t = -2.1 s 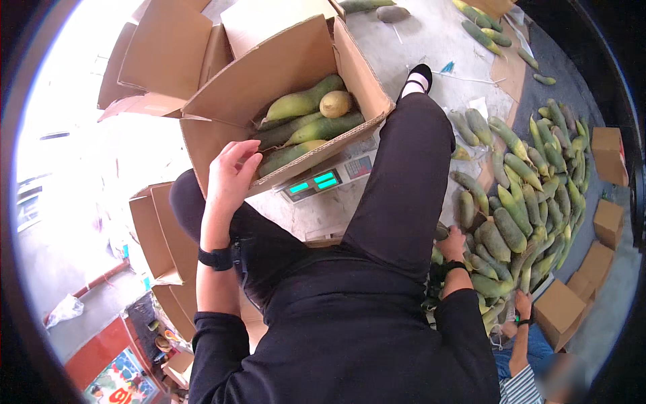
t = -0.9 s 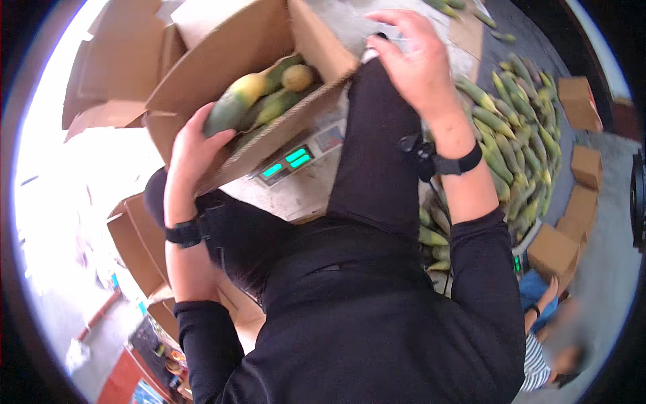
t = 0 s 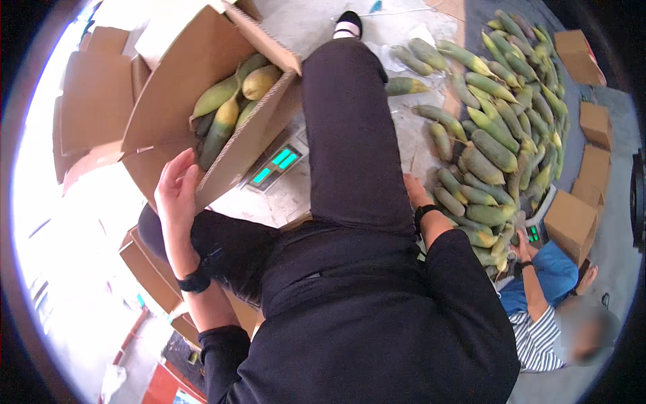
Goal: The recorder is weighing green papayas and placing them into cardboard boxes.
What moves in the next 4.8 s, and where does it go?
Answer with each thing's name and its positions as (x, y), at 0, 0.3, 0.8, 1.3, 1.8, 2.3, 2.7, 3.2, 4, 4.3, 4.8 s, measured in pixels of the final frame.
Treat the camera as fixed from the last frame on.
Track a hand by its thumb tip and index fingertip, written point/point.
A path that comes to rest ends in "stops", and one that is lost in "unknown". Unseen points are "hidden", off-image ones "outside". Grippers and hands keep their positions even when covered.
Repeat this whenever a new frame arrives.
dark green papaya with yellow end: hidden hidden (426, 170) (462, 56) (214, 115) (219, 147) stops
small grey-green papaya: hidden hidden hidden (427, 151) (427, 151) (427, 151) (427, 151) (428, 146) (440, 114) (408, 12) (218, 134)
left hand: (193, 168)/(189, 152) (193, 167)/(190, 152) (187, 167)/(185, 152) (177, 161)/(170, 143) (203, 154)/(164, 109) (203, 158)/(194, 135) (193, 164)/(188, 145) (194, 164)/(193, 154) (201, 164)/(197, 149) (188, 161)/(176, 139) (193, 163)/(180, 129)
right hand: (397, 183)/(398, 174) (401, 180)/(401, 181) (441, 161)/(437, 167) (529, 72)/(511, 86) (192, 77)/(184, 102) (469, 61)/(453, 64) (439, 154)/(439, 158) (428, 161)/(431, 157) (436, 126)/(436, 114) (420, 26)/outside (185, 142)/(191, 106)

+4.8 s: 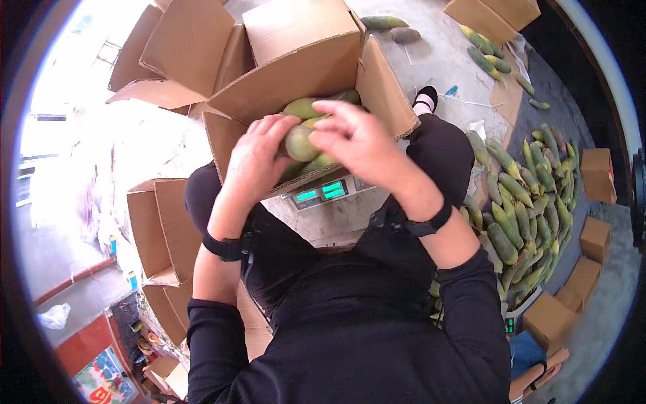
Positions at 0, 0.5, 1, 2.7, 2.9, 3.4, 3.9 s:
small grey-green papaya: (302, 142) (278, 132) stops
pale grey-green papaya: hidden hidden (452, 258) (354, 128) (358, 139) stops
left hand: (286, 156)/(296, 121) (264, 146)/(269, 119) (256, 160)/(260, 145) (272, 161)/(270, 149) (270, 163)/(268, 151) (267, 159)/(268, 151) (279, 161)/(275, 153)
right hand: (313, 138)/(319, 110) (500, 166)/(498, 160) (450, 260)/(453, 261) (395, 96)/(390, 85) (474, 113)/(468, 103) (414, 260)/(413, 262) (431, 241)/(425, 239)

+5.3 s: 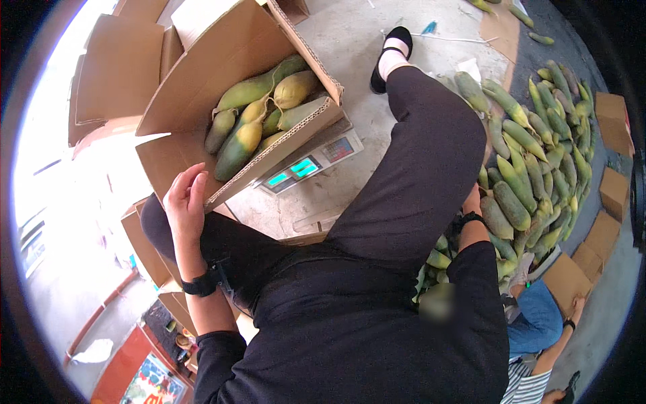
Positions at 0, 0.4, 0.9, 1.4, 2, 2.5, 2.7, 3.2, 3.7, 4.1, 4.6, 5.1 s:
stubby grey-green papaya: hidden hidden (488, 159) (346, 37) (276, 69) stops
plump green papaya with yellow end: hidden hidden hidden hidden hidden hidden hidden (461, 224) (463, 215) (452, 223) (470, 188) (362, 33)
left hand: (200, 174)/(201, 168) (202, 176)/(201, 168) (211, 174)/(208, 164) (212, 175)/(210, 165) (176, 181)/(175, 171) (189, 181)/(188, 170) (199, 180)/(198, 170) (199, 172)/(200, 160) (199, 173)/(201, 164) (204, 172)/(205, 165) (209, 173)/(208, 165) (202, 175)/(194, 154)
right hand: (459, 188)/(469, 181) (451, 194)/(457, 186) (474, 167)/(479, 155) (327, 90)/(313, 23) (328, 30)/(326, 12) (490, 160)/(490, 156) (457, 206)/(456, 203) (441, 230)/(443, 226) (455, 227)/(459, 211) (448, 229)/(448, 222) (470, 189)/(480, 173) (403, 51)/outside

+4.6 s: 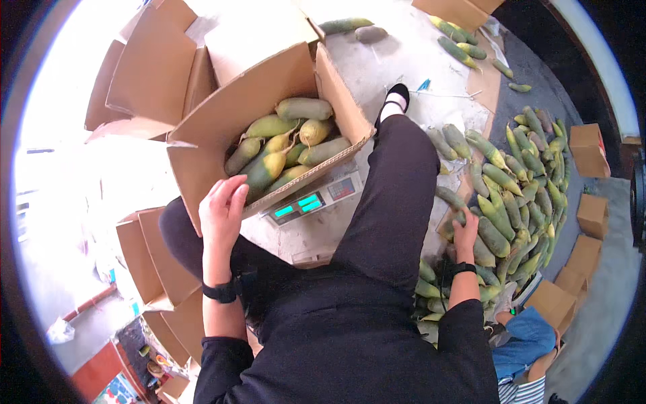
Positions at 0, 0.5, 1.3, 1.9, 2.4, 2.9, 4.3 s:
plump green papaya with yellow end: (455, 223) (401, 95) (257, 158) (269, 156) (279, 150) (268, 152) hidden
left hand: (243, 187)/(242, 180) (235, 188)/(231, 167) (239, 185)/(236, 154) (255, 184)/(248, 147) (274, 182)/(262, 140) (263, 181)/(253, 142) (245, 205)/(240, 184)
right hand: (455, 223)/(464, 209) (426, 109)/(446, 75) (281, 130)/(274, 129) (299, 129)/(303, 130) (321, 114)/(316, 120) (352, 87)/(346, 99) (294, 114)/(296, 108)

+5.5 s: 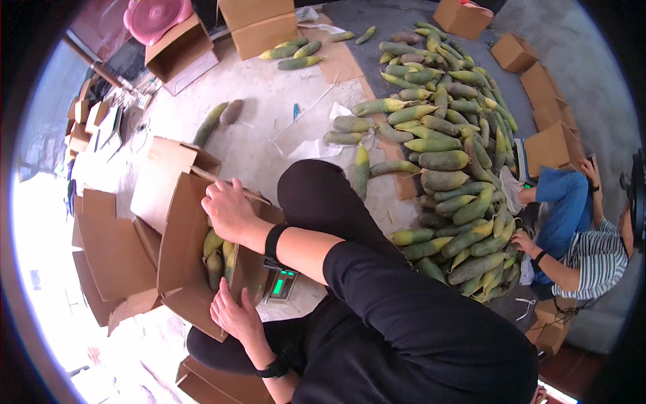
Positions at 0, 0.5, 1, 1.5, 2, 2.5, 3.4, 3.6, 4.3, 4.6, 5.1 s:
long tapered green-yellow papaya: (360, 170) (360, 170) (360, 170) (360, 170) (360, 170) (357, 166) (300, 92) (203, 109) (166, 269) (195, 255) (210, 262)
left hand: (243, 290)/(222, 280) (249, 291)/(229, 282) (252, 294)/(228, 282) (227, 306)/(215, 293) (221, 295)/(215, 288) (217, 294)/(218, 292) (214, 288)/(212, 280) (208, 282)/(204, 270) (176, 286)/(169, 274) (204, 279)/(182, 268) (178, 290)/(166, 278)
right hand: (215, 211)/(212, 207) (216, 215)/(213, 210) (217, 215)/(211, 207) (199, 213)/(195, 206) (353, 166)/(358, 161) (352, 196)/(364, 191) (334, 122)/(327, 114) (265, 141)/(250, 129) (214, 157)/(211, 157) (232, 144)/(229, 142) (229, 146)/(229, 143)

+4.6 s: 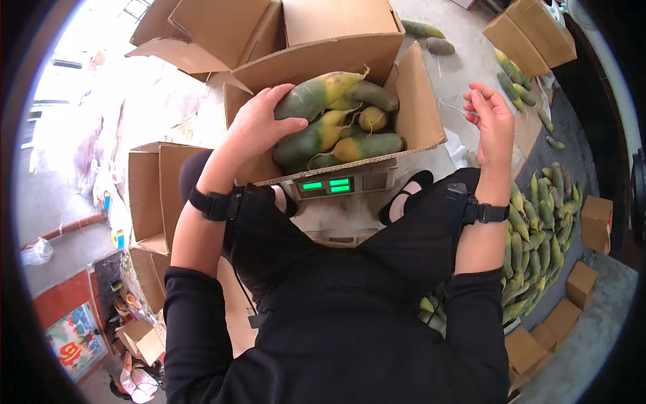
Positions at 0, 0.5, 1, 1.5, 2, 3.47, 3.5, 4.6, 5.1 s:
long tapered green-yellow papaya: (316, 94) (310, 112) stops
empty open cardboard box: (148, 278) (148, 278) (148, 278) (148, 278) (156, 286) (190, 266) (189, 268) (179, 212) (192, 206)
left hand: (301, 123)/(291, 87) (264, 99)/(267, 75) (253, 135)/(252, 123) (159, 195)/(152, 185) (166, 270)/(152, 273) (215, 295)/(214, 289) (211, 295)/(212, 288) (169, 229)/(148, 221) (170, 220)/(166, 219)
right hand: (475, 92)/(470, 85) (468, 88)/(465, 83) (469, 87)/(466, 81) (471, 79)/(468, 74) (477, 79)/(475, 74) (465, 85)/(462, 82) (464, 85)/(462, 82) (459, 86)/(457, 87) (458, 96)/(457, 96)

